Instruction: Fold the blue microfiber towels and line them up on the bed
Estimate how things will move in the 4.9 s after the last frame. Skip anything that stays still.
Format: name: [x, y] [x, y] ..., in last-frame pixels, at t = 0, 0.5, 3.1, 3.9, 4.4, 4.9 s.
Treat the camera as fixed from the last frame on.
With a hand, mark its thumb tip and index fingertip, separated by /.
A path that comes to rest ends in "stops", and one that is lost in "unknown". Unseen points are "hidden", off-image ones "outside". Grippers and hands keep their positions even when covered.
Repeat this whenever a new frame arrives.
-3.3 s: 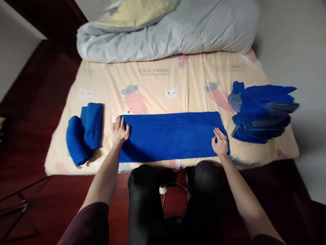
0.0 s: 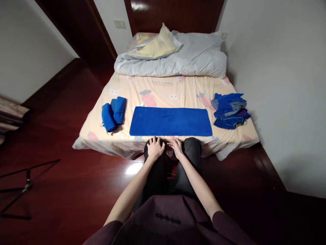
blue microfiber towel: [171, 121] [171, 121] [173, 120] [177, 117] [181, 113] [188, 112]
right hand: [172, 138]/[171, 137] [172, 137]/[172, 136] [173, 135]/[172, 136] [182, 135]/[180, 140] [206, 124]/[205, 124] [225, 110]/[229, 106]

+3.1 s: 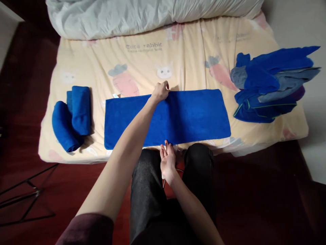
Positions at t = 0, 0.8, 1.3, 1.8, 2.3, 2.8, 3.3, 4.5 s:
blue microfiber towel: [167, 118] [169, 125] [166, 150] [184, 213] [153, 223] [121, 83] [152, 113] [157, 118]
right hand: [169, 144]/[168, 143] [182, 159]/[178, 163] [248, 183]/[236, 157] unknown

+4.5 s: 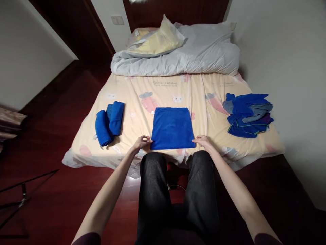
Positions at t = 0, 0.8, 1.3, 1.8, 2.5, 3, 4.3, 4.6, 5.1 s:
left hand: [154, 142]/[149, 139] [157, 111]/[154, 109] [157, 107]/[154, 105] unknown
right hand: [190, 140]/[197, 139] [185, 110]/[188, 109] [186, 107]/[188, 107] [186, 107]/[188, 105] [175, 120]/[175, 113] [188, 141]/[187, 134] [194, 148]/[192, 142] [194, 145]/[192, 144] [194, 143]/[190, 141]

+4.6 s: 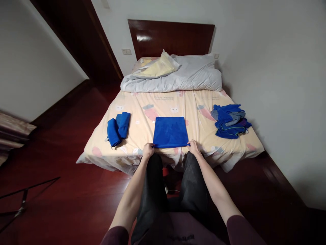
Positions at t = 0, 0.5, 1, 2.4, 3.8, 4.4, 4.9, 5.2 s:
left hand: [152, 148]/[155, 145] [154, 143]/[155, 142] [154, 143]/[155, 142] [155, 145]/[154, 145] [153, 144]/[152, 145] [154, 145]/[153, 146] [158, 147]/[161, 146] [159, 151]/[161, 146]

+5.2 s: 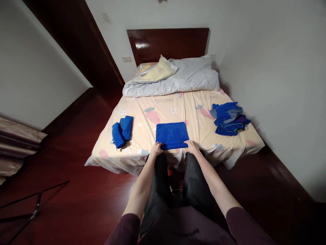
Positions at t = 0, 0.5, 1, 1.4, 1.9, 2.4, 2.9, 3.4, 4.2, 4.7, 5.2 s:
right hand: [185, 148]/[183, 143] [188, 145]/[183, 142] [188, 143]/[184, 141] [187, 141]/[186, 138] [188, 140]/[189, 139] [188, 141]/[189, 139] [188, 141]/[189, 140] [188, 141]/[189, 140] [189, 142]/[189, 140] [189, 143]/[189, 140] [190, 143]/[184, 142]

